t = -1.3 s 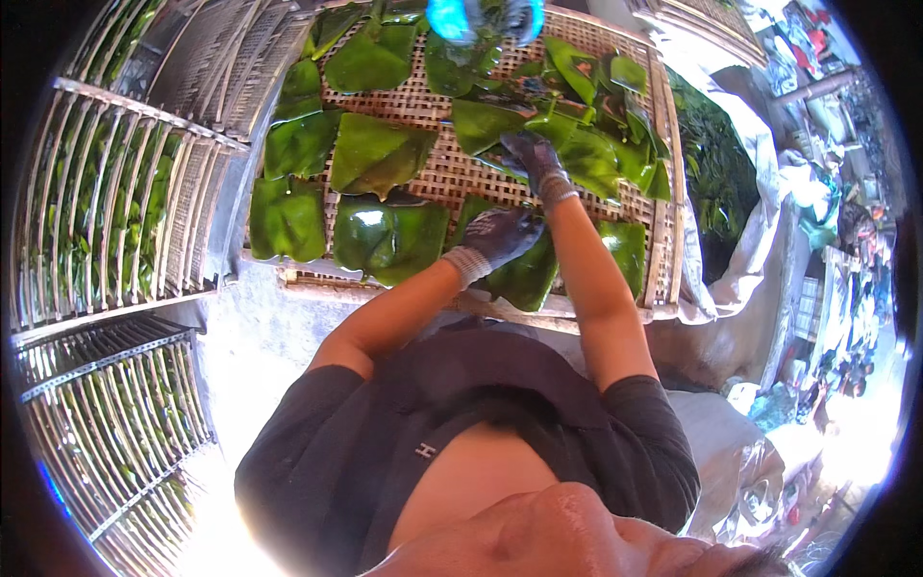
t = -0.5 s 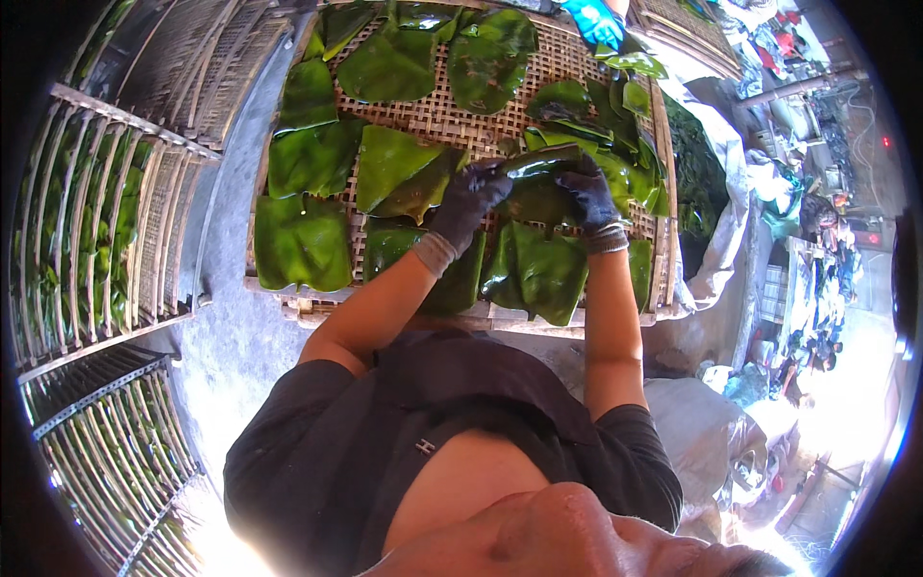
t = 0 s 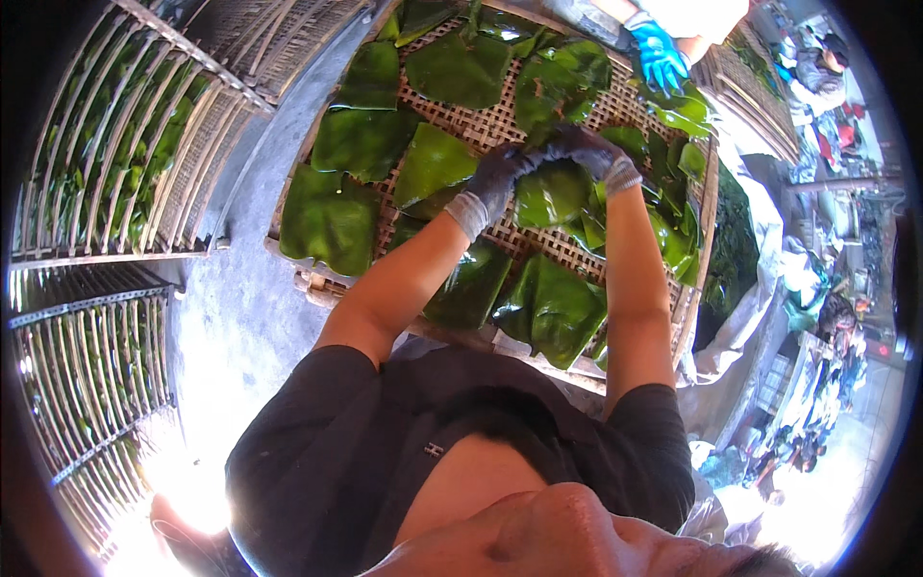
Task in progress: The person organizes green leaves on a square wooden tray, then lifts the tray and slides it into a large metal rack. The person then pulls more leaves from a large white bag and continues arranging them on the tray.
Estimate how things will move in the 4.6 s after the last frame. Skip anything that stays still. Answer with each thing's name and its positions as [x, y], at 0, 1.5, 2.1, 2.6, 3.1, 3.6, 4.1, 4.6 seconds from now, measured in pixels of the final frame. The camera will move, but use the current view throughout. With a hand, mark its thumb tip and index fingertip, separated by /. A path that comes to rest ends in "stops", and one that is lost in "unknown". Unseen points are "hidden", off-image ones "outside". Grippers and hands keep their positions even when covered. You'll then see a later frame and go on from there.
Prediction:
tapered green leaf piece: [542, 147] [520, 146] stops
large folded green leaf: [555, 195] [607, 211] [605, 204] [680, 241] [581, 259] [535, 309] [543, 285] [565, 292]
left hand: [539, 156]/[540, 150] [541, 216]/[541, 202] [586, 226]/[575, 213] [666, 212]/[671, 190] [572, 230]/[585, 231] [545, 271]/[563, 271] [557, 267]/[566, 266] [555, 248]/[568, 248]
right hand: [555, 152]/[543, 139] [572, 232]/[587, 212] [626, 184]/[628, 180] [671, 219]/[667, 187] [666, 244]/[657, 225] [573, 282]/[546, 272] [582, 295]/[546, 276] [588, 301]/[583, 280]

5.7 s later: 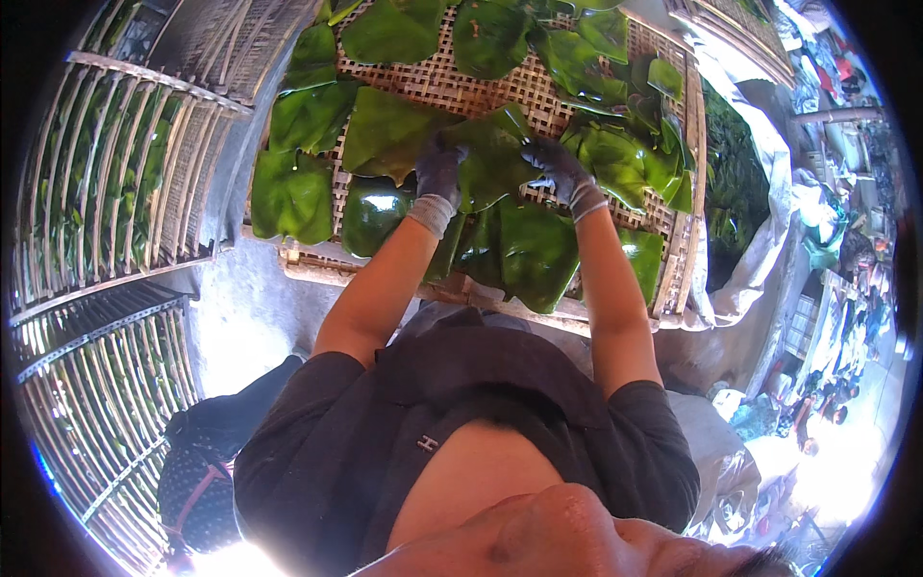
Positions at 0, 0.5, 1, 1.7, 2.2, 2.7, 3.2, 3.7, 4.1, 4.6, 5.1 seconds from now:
small folded green leaf: hidden hidden [582, 139] [589, 148] [621, 155] [567, 159] [505, 136] [502, 149] [524, 154] [549, 187] [528, 152]
left hand: [467, 149]/[460, 127] [467, 135]/[457, 120] [478, 104]/[469, 82] [513, 177]/[517, 146] [586, 171]/[587, 141] [564, 147]/[565, 140] [504, 121]/[508, 128] [474, 133]/[483, 125] [490, 145]/[506, 137] [538, 188]/[547, 167] [523, 156]/[524, 142]
right hand: [528, 164]/[523, 152] [525, 143]/[527, 152] [557, 155]/[563, 143] [573, 164]/[574, 155] [641, 172]/[626, 161] [555, 182]/[565, 142] [539, 135]/[530, 134] [538, 138]/[530, 128] [561, 174]/[566, 130] [556, 203]/[568, 164] [543, 191]/[541, 170]

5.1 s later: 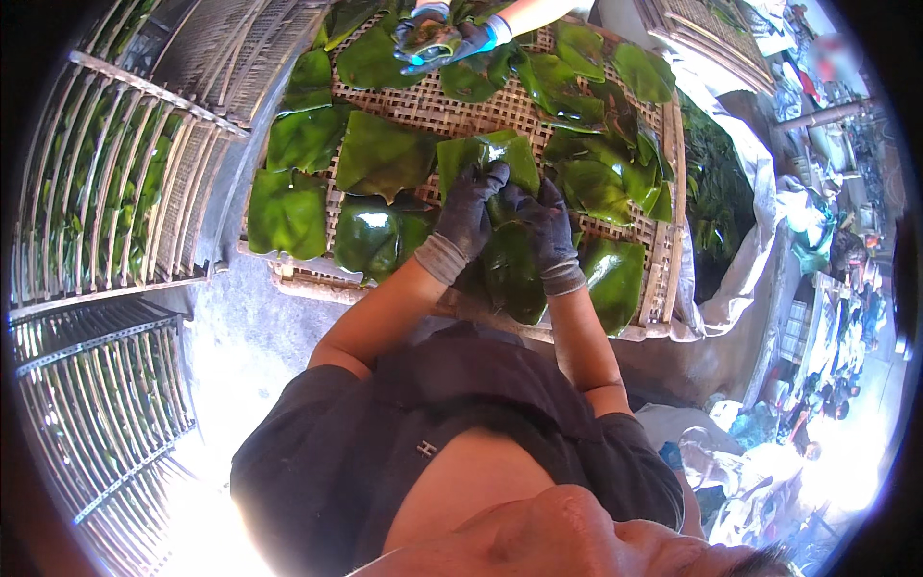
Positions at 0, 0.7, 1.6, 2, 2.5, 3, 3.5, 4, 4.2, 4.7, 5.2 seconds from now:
small folded green leaf: [508, 166] [492, 130] [492, 110] stops
glossy square green leaf: hidden hidden hidden [583, 186] [574, 191] [592, 221] [600, 265] [601, 269] [594, 288] stops
dark green leaf piece: hidden hidden hidden hidden hidden hidden [650, 190] [650, 190] [659, 192] [612, 215] [637, 229]
left hand: [503, 171]/[505, 158] [440, 182]/[448, 179] [489, 146]/[489, 127] [513, 193]/[515, 171] [556, 247]/[563, 231] [572, 237]/[574, 222] [579, 215]/[591, 221] [603, 237]/[602, 232] [609, 244]/[602, 240] [602, 263]/[600, 236] [591, 225]/[584, 205]
right hand: [525, 206]/[523, 186] [497, 124]/[491, 110] [553, 122]/[557, 100] [601, 207]/[622, 173] [581, 189]/[587, 159] [573, 270]/[580, 253] [634, 259]/[667, 237] [636, 257]/[637, 242] [665, 227]/[669, 214] [624, 226]/[628, 214] [642, 220]/[650, 207]

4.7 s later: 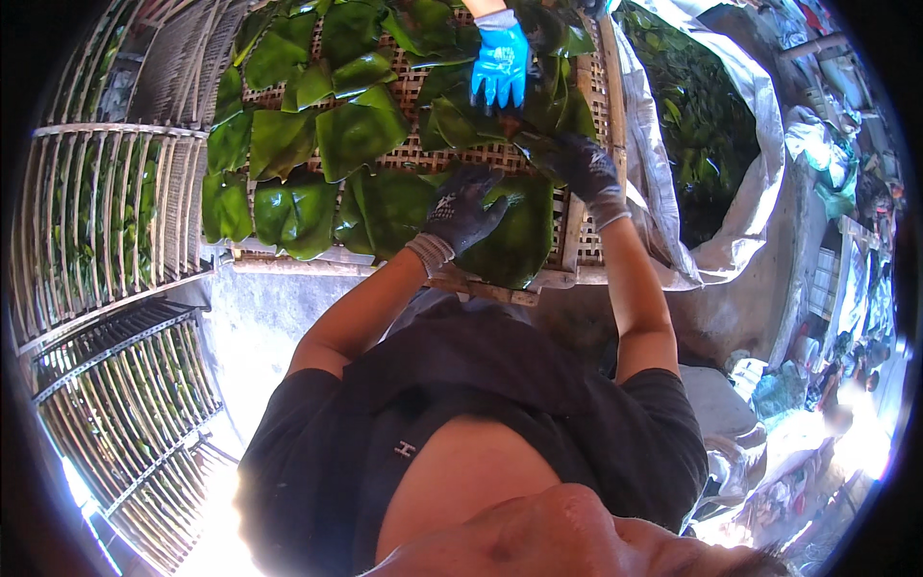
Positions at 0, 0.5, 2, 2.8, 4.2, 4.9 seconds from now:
dark green leaf piece: [548, 149] [541, 155] [492, 111] [438, 122] [447, 125] [447, 125]
left hand: [503, 201]/[498, 171] [472, 159]/[465, 139] [402, 137]/[401, 115] [410, 112]/[422, 99] [566, 158]/[578, 132] [545, 159]/[545, 133]
right hand: [557, 158]/[564, 144] [533, 142]/[543, 125] [508, 118]/[505, 93] [468, 147]/[449, 125] [683, 223]/[682, 224] [669, 173]/[675, 168]

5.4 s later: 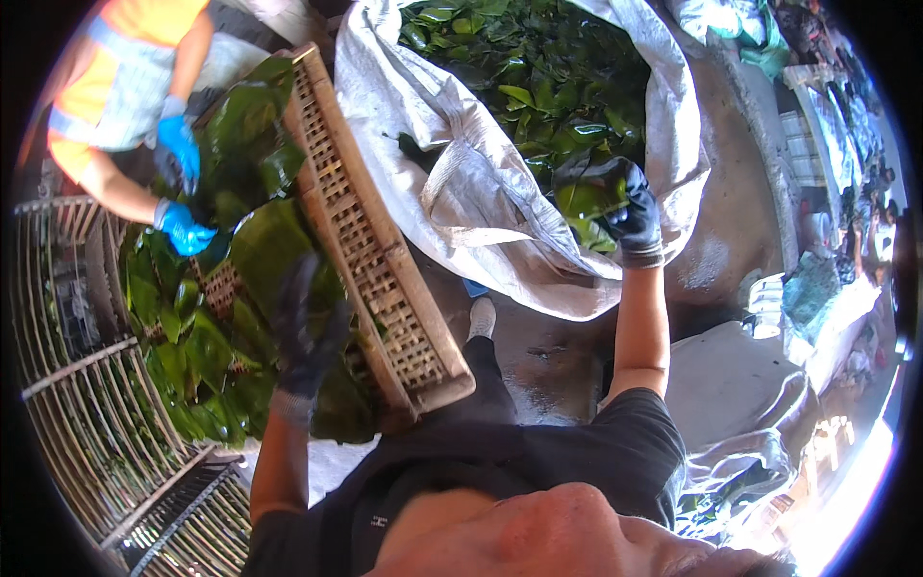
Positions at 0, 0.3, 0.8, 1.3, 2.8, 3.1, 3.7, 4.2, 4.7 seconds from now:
woven bamboo tray: [281, 267] [281, 267] [281, 267] [281, 267] [281, 267] [281, 267] [281, 267] [291, 265] [300, 259]
long glossy green leaf: [588, 195] [464, 342] [241, 373] [233, 417] [257, 373] [307, 344] [385, 364] [460, 229] hidden
left hand: [347, 309]/[314, 264] [421, 333]/[411, 284] [203, 360]/[212, 341] [209, 434]/[198, 407] [254, 393]/[263, 370] [273, 401]/[292, 387] [239, 451]/[243, 441] [241, 435]/[237, 428] [256, 431]/[249, 428]
right hand: [611, 189]/[610, 169] [502, 311]/[494, 257] [287, 462]/[273, 428] [287, 435]/[253, 419] [259, 378]/[256, 357] [306, 345]/[299, 319] [387, 374]/[385, 339] [464, 305]/[467, 286] [464, 370]/[478, 343]

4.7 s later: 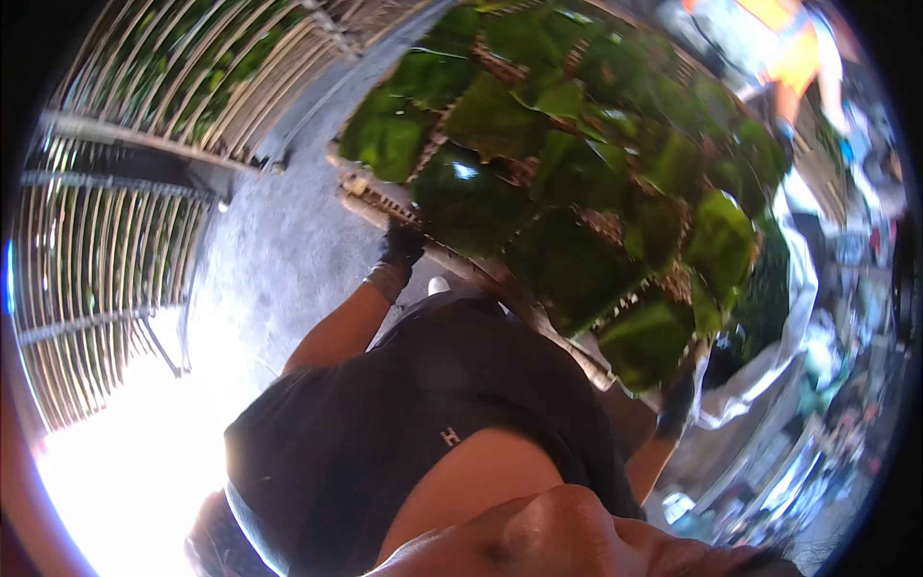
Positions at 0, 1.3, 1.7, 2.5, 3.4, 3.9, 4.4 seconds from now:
woven bamboo tray: [570, 180] [599, 65] [583, 36] outside outside hidden hidden
left hand: [425, 238]/[416, 225] [429, 39]/[456, 50] outside outside [380, 14]/[396, 25] [441, 93]/[453, 99] [529, 275]/[524, 290]
right hand: [677, 386]/[689, 380] [650, 309]/[660, 302] [650, 256]/[664, 254] [583, 101]/[592, 93] outside [437, 46]/[459, 35] [552, 328]/[567, 303]

